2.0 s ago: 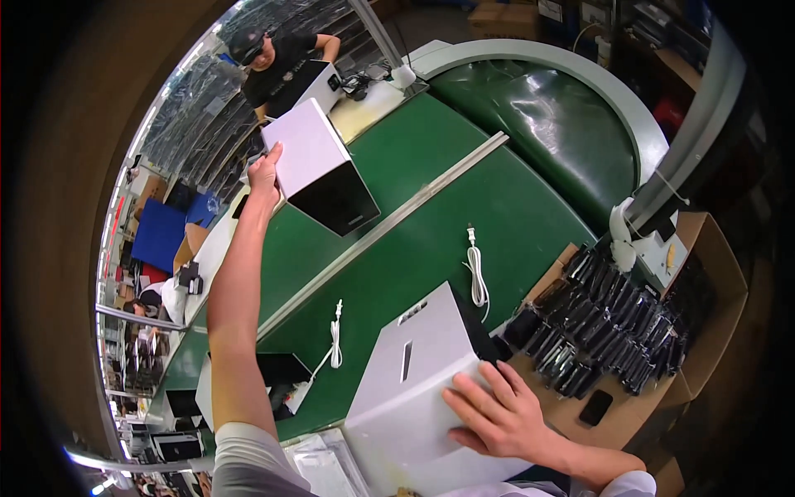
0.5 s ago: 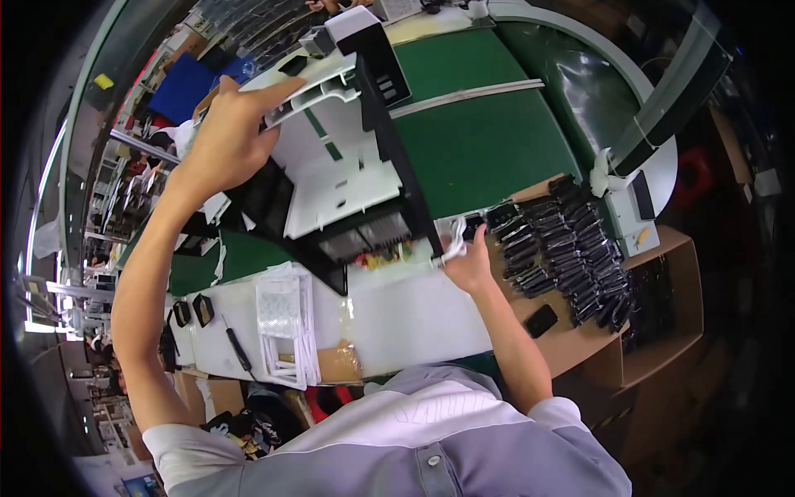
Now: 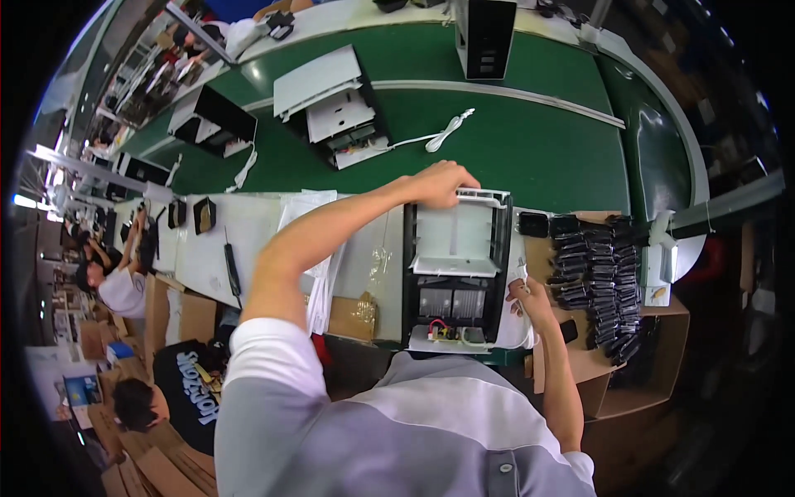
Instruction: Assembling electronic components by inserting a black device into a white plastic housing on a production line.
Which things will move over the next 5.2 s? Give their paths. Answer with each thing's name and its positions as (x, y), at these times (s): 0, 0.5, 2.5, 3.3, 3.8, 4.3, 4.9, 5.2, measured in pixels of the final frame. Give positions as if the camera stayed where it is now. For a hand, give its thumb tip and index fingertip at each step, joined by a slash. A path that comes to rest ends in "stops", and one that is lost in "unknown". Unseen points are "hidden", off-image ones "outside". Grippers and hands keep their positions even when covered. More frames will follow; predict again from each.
white patterned grille panel: hidden (307, 251) (451, 268) (446, 266) (443, 272) (442, 265) (430, 258) (440, 261)
left hand: (450, 198)/(477, 193) (330, 283)/(312, 276) (442, 193)/(447, 183) (443, 196)/(435, 183) (445, 208)/(450, 192) (429, 344)/(435, 334) (481, 321)/(492, 285) (455, 346)/(465, 309)
right hand: (511, 286)/(510, 288) (524, 308)/(525, 305) (454, 340)/(436, 359) (414, 305)/(433, 285) (409, 318)/(432, 291) (544, 351)/(548, 345) (535, 353)/(537, 348) (534, 360)/(536, 355)

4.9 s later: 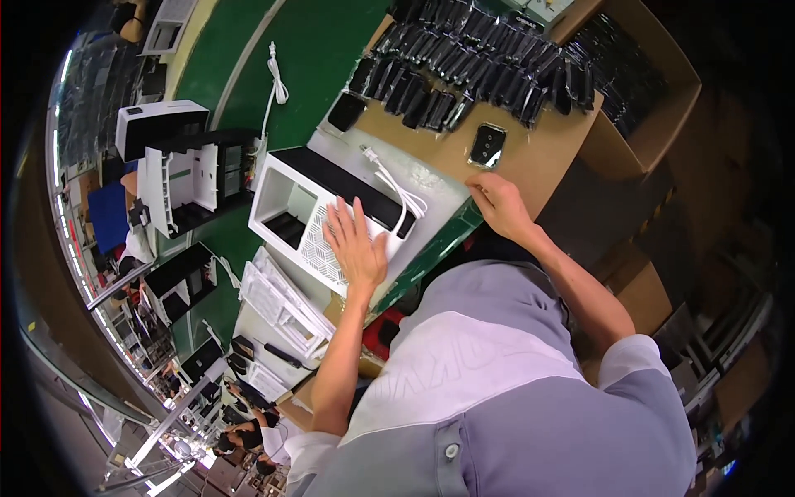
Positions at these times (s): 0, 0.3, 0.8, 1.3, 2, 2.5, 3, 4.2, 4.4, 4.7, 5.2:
white and black appliance housing: (330, 219) (331, 217) (334, 215) (324, 226) (288, 234) (272, 240) stops
white patterned grille panel: (313, 230) (319, 224) (318, 223) (295, 230) hidden hidden hidden hidden hidden hidden hidden
black OWAAE control panel: (487, 145) (487, 145) (487, 145) (489, 154) (417, 239) (365, 272) (371, 278) (375, 272) (383, 259) (379, 261) (374, 259)
left hand: (385, 228)/(357, 198) (382, 271)/(356, 241) (393, 262)/(375, 237) (358, 285)/(343, 275) (224, 251)/(215, 238) (348, 273)/(339, 250) (337, 278)/(332, 267) (339, 265)/(330, 256) (323, 267)/(316, 259) (360, 275)/(355, 270) (344, 272)/(346, 264)
right hand: (476, 189)/(474, 183) (484, 195)/(482, 188) (492, 182)/(491, 173) (496, 178)/(500, 170) (469, 217)/(414, 206) (390, 250)/(370, 230) (403, 257)/(388, 246) (387, 267)/(394, 263) (390, 258)/(395, 255) (387, 257)/(392, 255) (382, 256)/(391, 256)

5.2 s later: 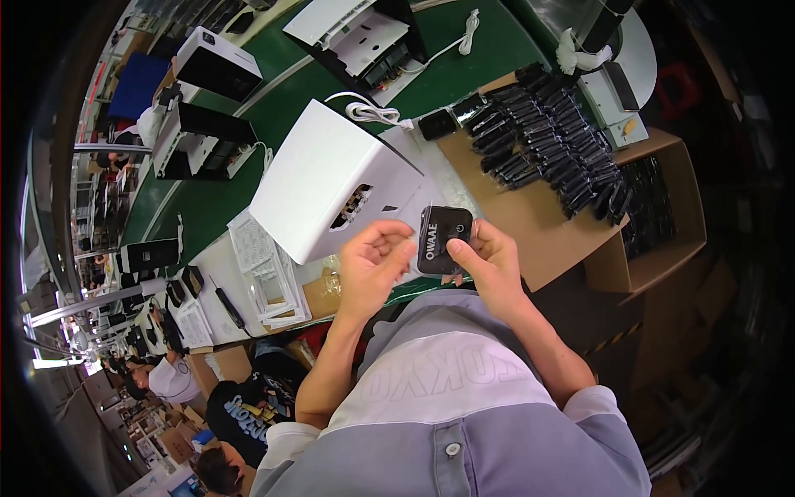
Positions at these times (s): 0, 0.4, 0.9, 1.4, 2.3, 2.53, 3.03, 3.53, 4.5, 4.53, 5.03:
white and black appliance housing: (333, 181) (333, 181) (333, 181) (333, 181) (333, 181) (334, 181) (331, 197) (332, 199) stops
black OWAAE control panel: (443, 240) (438, 239) (428, 235) (423, 229) (421, 225) (405, 228) (383, 208) (373, 198) (372, 197) (372, 197) (378, 208)
left hand: (408, 239)/(410, 234) (424, 247)/(425, 242) (415, 247)/(416, 237) (405, 252)/(396, 230) (369, 275)/(367, 265) (280, 161)/(273, 149) (282, 170)/(291, 178) (291, 161)/(295, 154) (299, 162)/(301, 152) stops
right hand: (452, 241)/(454, 246) (452, 238)/(453, 238) (440, 237)/(442, 231) (425, 232)/(430, 239) (428, 220)/(432, 236) (412, 223)/(418, 236) (388, 204)/(395, 216) (373, 194)/(382, 204) (367, 199)/(385, 204) (369, 199)/(386, 205) (377, 234)/(384, 234)

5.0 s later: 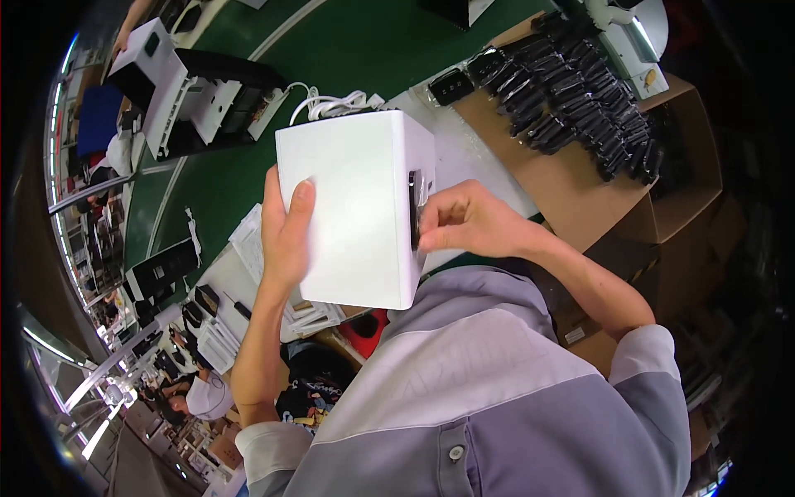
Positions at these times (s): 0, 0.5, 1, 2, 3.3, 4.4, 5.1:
white and black appliance housing: (354, 209) (358, 194) (295, 27) outside outside stops
white and black appliance housing: (460, 10) (460, 10) (460, 10) (460, 10) (354, 150) (402, 207) (402, 207)
white patterned grille panel: hidden hidden hidden hidden hidden (276, 273) (381, 205)
black OWAAE control panel: (416, 211) (413, 196) outside hidden hidden hidden hidden
left hand: (306, 180)/(303, 160) (307, 171)/(318, 169) outside unknown
right hand: (422, 245)/(428, 241) (440, 164)/(430, 168) (466, 189)/(463, 193) (464, 204)/(463, 206) (540, 122)/(518, 93) (506, 168)/(502, 147) (537, 158)/(526, 160)

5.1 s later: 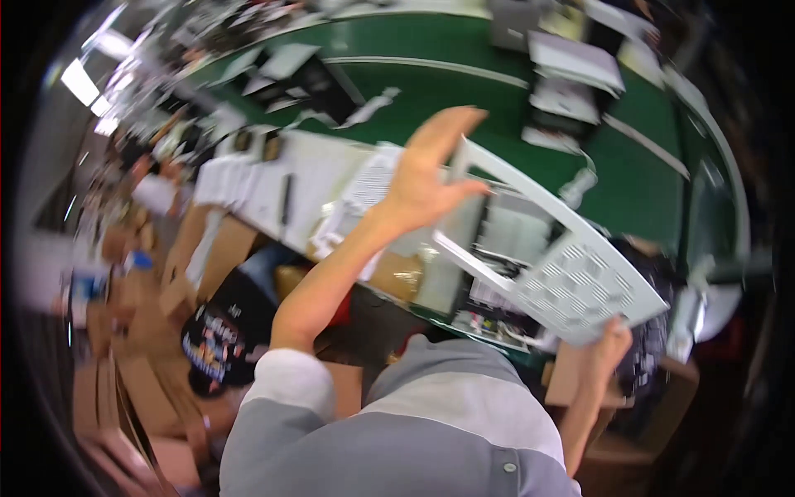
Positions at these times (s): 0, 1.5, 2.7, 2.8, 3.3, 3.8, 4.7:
white and black appliance housing: (507, 261) (525, 275) (533, 275) (516, 258) (565, 284) (581, 290) (581, 290)
white patterned grille panel: (547, 248) (517, 274) hidden hidden hidden hidden hidden
black OWAAE control panel: hidden hidden (600, 341) (610, 350) (597, 373) (590, 364) (595, 345)
left hand: (484, 163)/(480, 122) (522, 206)/(519, 190) (510, 258)/(510, 238) (499, 202)/(501, 194) (539, 265)/(551, 245) (587, 350)/(599, 332) (571, 345)/(584, 347)
right hand: (612, 313)/(600, 311) (457, 304)/(489, 279) (602, 345)/(596, 347) (612, 361)/(607, 361) (610, 388)/(604, 366) (622, 378)/(600, 368) (606, 382)/(589, 376)

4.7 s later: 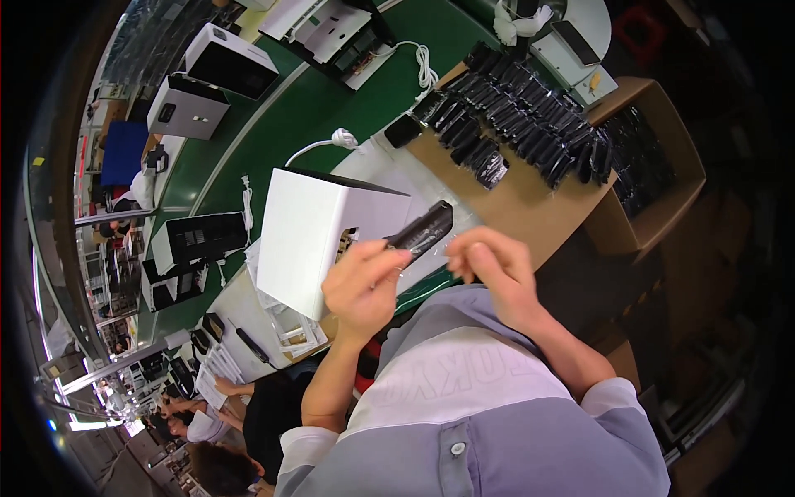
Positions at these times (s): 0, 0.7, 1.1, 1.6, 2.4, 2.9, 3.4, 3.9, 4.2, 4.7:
white and black appliance housing: (325, 236) (317, 239) (327, 250) (326, 248) (323, 246) (334, 247) (290, 136) (276, 5) (285, 13) outside
black OWAAE control panel: hidden hidden hidden hidden hidden (368, 246) (311, 94) (286, 14) outside outside
black OWAAE control panel: (420, 232) (415, 240) (378, 249) (358, 247) (363, 245) (368, 246) (311, 94) (286, 14) outside outside
left hand: (398, 259)/(400, 253) (281, 228)/(276, 225) (275, 238)/(288, 240) (280, 223)/(277, 211) (287, 220)/(289, 209) (289, 235)/(281, 224) (265, 121)/(270, 124) outside/(250, 1) (235, 12)/(240, 12) outside
right hand: (472, 244)/(455, 256) (423, 237)/(428, 251) (381, 241)/(390, 254) (359, 245)/(370, 251) (373, 225)/(378, 234) (397, 222)/(408, 196) (409, 208)/(407, 194) (406, 217)/(409, 205) (408, 224)/(411, 211) (403, 215)/(406, 203)

